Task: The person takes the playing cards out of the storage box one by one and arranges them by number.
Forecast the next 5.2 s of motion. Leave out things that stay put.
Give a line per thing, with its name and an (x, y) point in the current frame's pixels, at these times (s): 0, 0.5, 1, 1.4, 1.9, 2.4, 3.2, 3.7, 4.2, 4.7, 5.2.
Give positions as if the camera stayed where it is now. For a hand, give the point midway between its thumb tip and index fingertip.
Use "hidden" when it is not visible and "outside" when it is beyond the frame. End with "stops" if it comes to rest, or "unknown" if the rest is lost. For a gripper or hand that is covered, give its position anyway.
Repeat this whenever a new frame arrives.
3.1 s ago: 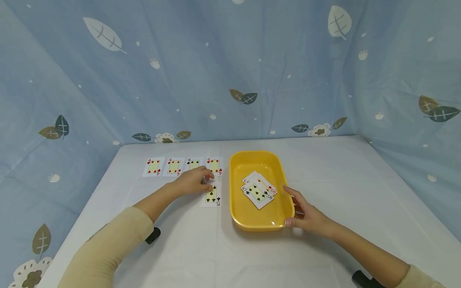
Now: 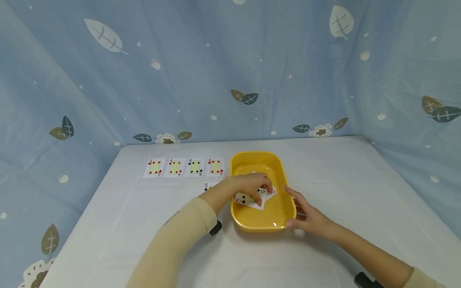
five of spades playing card: (250, 198) (250, 195) (249, 196) (260, 182) (255, 176) (236, 174) (202, 176) (194, 189) (189, 190) (189, 193) (189, 197)
left hand: (266, 201) (261, 194) (257, 190) (258, 173) (248, 166) (228, 164) (193, 167) (187, 181) (182, 185) stops

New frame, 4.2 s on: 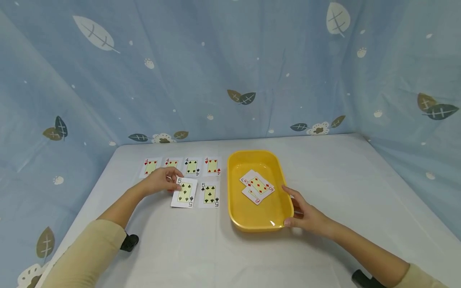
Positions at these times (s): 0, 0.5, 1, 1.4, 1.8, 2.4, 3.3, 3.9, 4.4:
five of spades playing card: (185, 192) (184, 196) (183, 201) stops
left hand: (179, 185) (179, 188) (180, 188) (184, 182) (190, 178) (204, 171) (236, 162) (254, 167) (261, 176)

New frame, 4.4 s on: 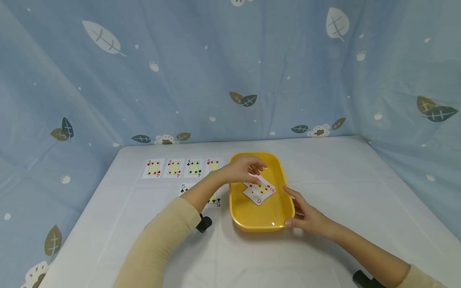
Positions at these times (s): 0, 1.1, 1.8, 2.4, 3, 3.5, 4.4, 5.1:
five of diamonds playing card: (259, 187) (264, 189) (254, 190) (251, 189) (246, 181) (243, 171) (240, 157) (217, 164)
left hand: (262, 176) (269, 199) (265, 197) (264, 190) (257, 174) (247, 167) (235, 152) (210, 159)

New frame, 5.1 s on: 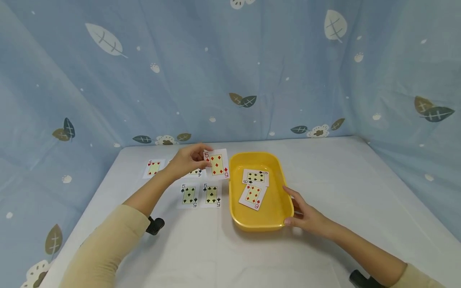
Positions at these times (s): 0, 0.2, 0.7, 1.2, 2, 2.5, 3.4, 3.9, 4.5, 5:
five of diamonds playing card: (217, 164) (208, 167) (188, 176) (169, 182) (161, 191) (163, 195) stops
left hand: (210, 159) (201, 161) (180, 170) (161, 176) (155, 184) (158, 188) (158, 191) (155, 181) (172, 172) (201, 175)

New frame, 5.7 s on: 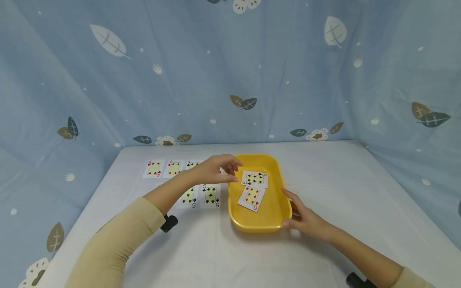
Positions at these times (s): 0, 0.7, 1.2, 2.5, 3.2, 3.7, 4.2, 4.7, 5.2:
six of spades playing card: (254, 179) (254, 179) (258, 179) (252, 184) (247, 184) (246, 178) (248, 169) (247, 170) (233, 175)
left hand: (238, 176) (256, 173) (262, 177) (259, 185) (252, 181) (250, 172) (246, 161) (242, 162) (226, 166)

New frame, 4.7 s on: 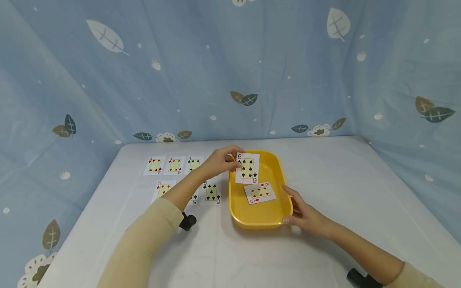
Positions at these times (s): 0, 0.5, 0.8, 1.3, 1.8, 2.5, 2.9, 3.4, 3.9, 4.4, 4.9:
six of spades playing card: (247, 168) (233, 173) (223, 185) (210, 209) (207, 223) (207, 226) stops
left hand: (243, 160) (226, 164) (217, 176) (205, 200) (203, 216) (203, 219) (203, 220) (205, 202) (216, 187) (238, 181) (257, 179)

